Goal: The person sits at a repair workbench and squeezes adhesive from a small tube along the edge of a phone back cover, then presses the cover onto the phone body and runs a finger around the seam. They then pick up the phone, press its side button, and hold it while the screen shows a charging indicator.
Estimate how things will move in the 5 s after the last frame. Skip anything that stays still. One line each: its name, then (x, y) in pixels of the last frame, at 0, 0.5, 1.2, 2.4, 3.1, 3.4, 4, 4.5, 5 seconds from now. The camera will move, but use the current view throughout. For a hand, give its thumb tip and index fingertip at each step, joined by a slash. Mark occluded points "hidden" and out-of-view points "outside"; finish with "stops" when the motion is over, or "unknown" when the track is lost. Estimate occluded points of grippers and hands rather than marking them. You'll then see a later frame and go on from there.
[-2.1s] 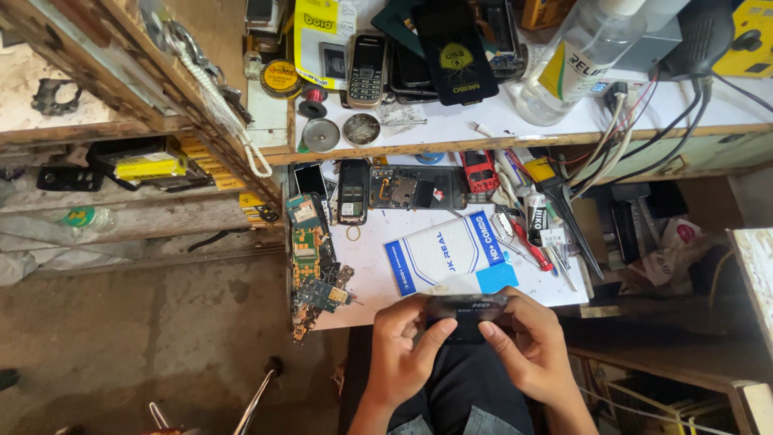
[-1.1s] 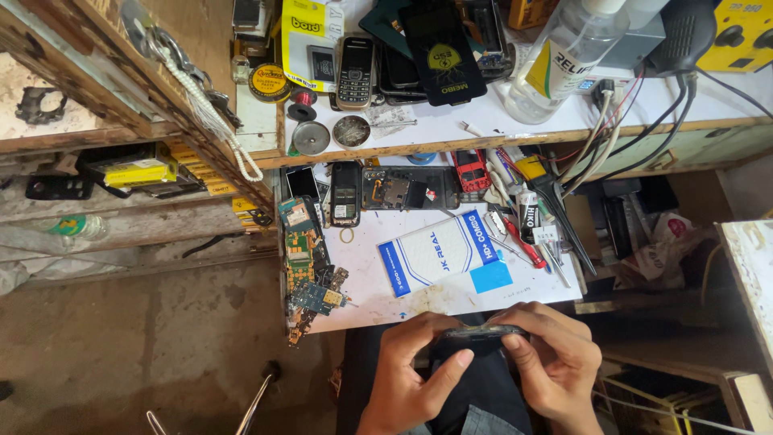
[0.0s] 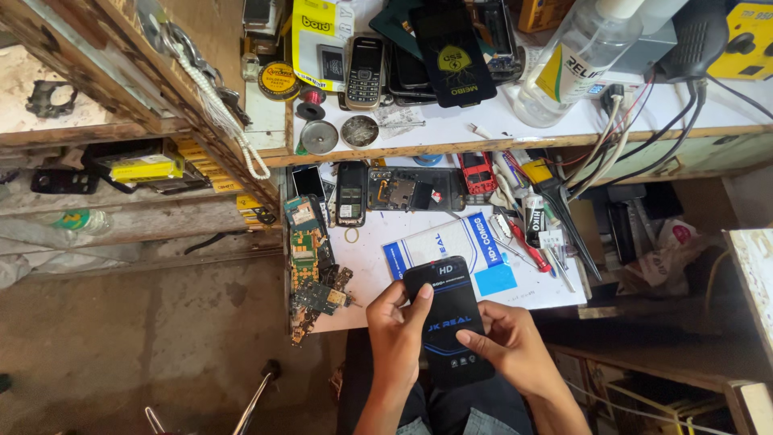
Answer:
black smartphone with printed screen film: (448, 321) (493, 268) (482, 275) (452, 255) (468, 247) (441, 294) (441, 330) stops
left hand: (429, 284)/(431, 288) (439, 297)/(419, 246) (414, 294)/(419, 262) (410, 290)/(410, 287) (428, 279)/(410, 252) (459, 291)/(427, 244) (451, 313)/(438, 255) stops
right hand: (463, 338)/(457, 322) (502, 285)/(500, 274) (489, 287)/(482, 272) (472, 276)/(459, 253) (483, 277)/(494, 267) (455, 318)/(465, 302) (466, 336)/(453, 305) (471, 335)/(462, 312) (470, 335)/(462, 309)

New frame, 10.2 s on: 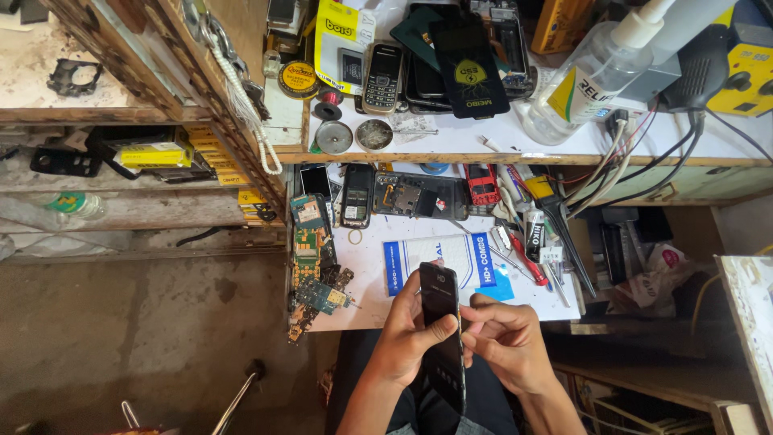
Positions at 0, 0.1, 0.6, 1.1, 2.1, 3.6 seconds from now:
black smartphone with printed screen film: (443, 338) (443, 338) (444, 339) (444, 338) (445, 336) (454, 296)
left hand: (455, 318)/(441, 266) (455, 319)/(442, 266) (456, 321)/(443, 268) (456, 320)/(443, 268) (459, 317)/(445, 271) (426, 276)/(428, 253)
right hand: (468, 341)/(463, 314) (467, 341)/(462, 314) (468, 342)/(464, 315) (469, 342)/(463, 315) (472, 338)/(465, 310) (473, 308)/(458, 291)

